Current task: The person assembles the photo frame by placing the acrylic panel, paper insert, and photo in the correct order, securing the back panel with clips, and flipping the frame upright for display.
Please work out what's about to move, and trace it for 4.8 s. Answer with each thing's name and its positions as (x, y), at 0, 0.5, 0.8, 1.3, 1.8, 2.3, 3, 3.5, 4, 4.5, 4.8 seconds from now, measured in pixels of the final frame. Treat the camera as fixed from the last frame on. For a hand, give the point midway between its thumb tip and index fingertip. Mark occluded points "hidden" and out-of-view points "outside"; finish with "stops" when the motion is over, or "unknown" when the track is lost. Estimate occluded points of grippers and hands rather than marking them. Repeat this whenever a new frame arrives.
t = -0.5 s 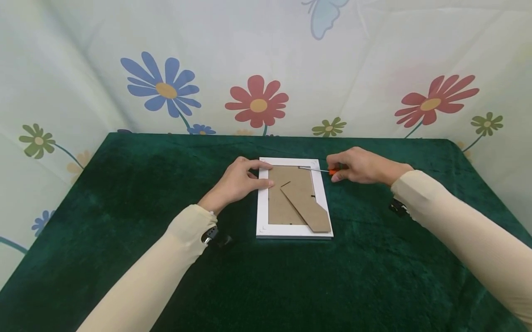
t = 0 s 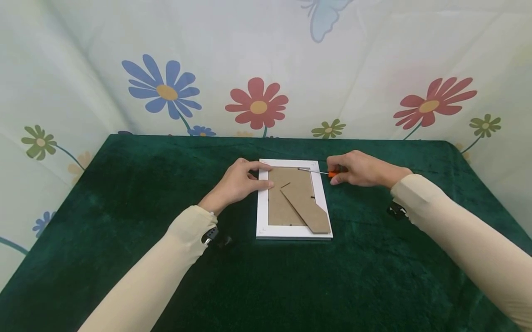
orange-handled screwdriver: (331, 174) (331, 167) (324, 172) (314, 183) (307, 188) (304, 187) (304, 188) (305, 192) stops
right hand: (324, 179) (323, 171) (315, 174) (306, 186) (300, 190) (295, 190) (296, 193) (297, 197) stops

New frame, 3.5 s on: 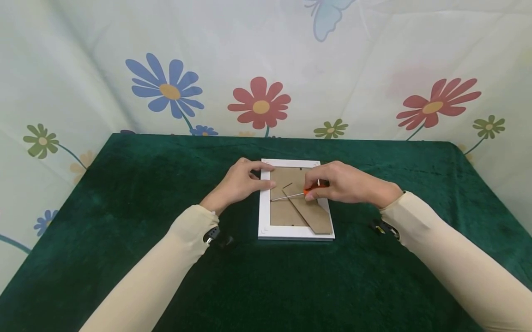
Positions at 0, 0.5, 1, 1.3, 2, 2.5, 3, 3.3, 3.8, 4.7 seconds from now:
orange-handled screwdriver: (308, 193) (309, 193) (310, 193) (311, 193) (311, 194) (311, 195) (311, 193) (314, 196) (324, 206) (332, 217)
right hand: (300, 198) (301, 197) (302, 197) (304, 197) (304, 198) (304, 198) (303, 196) (306, 197) (316, 208) (325, 217)

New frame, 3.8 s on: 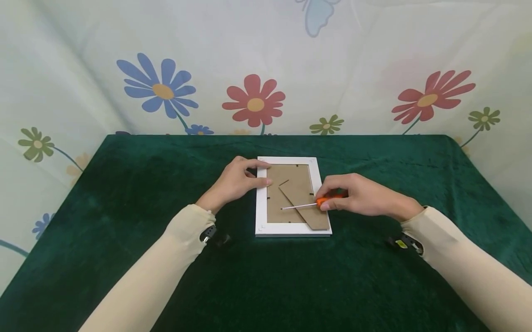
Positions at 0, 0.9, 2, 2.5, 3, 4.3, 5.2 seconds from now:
orange-handled screwdriver: (320, 203) (328, 214) stops
right hand: (312, 204) (321, 214) (321, 219) (322, 218) stops

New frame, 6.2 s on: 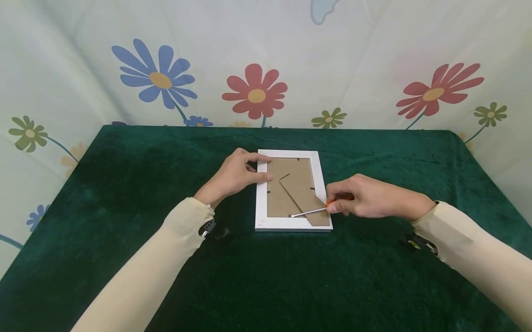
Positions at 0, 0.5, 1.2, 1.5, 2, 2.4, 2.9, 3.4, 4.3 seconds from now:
orange-handled screwdriver: (329, 207) (329, 207) (329, 207) (328, 206) (328, 207) (328, 207) (327, 208) (328, 209) (326, 173)
right hand: (323, 208) (321, 210) (322, 210) (322, 209) (321, 208) (321, 208) (321, 208) (322, 208) (320, 178)

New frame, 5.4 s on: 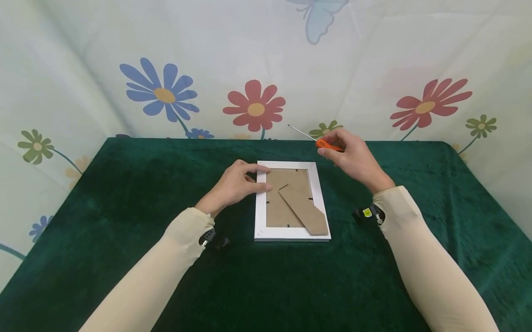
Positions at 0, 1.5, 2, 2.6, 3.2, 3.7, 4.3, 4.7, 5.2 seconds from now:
orange-handled screwdriver: (319, 143) (335, 156) (335, 157) stops
left hand: (264, 179) (264, 180) (264, 180) (264, 180) (264, 179) (260, 176) (255, 178) (257, 173) (256, 161)
right hand: (315, 148) (331, 158) (331, 159) (332, 159) (333, 155) (318, 156) (307, 174) (307, 175) (305, 170)

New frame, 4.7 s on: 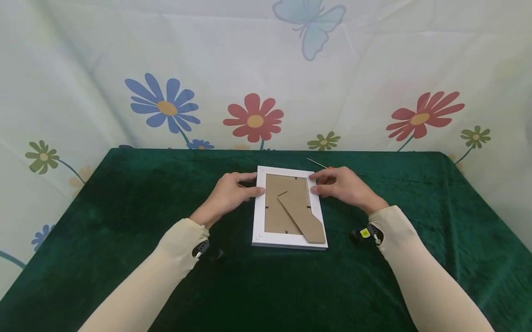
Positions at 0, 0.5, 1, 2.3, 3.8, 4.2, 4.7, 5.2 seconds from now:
white photo frame with brown backing and flower picture: (288, 205) (289, 198) (287, 194) (276, 189) (293, 188) (298, 185) (303, 185) (305, 184)
left hand: (256, 181) (255, 170) (256, 161) (256, 151) (267, 179) (271, 190) stops
right hand: (305, 184) (303, 178) (300, 175) (275, 182) (292, 163) (300, 154) (305, 155) (311, 154)

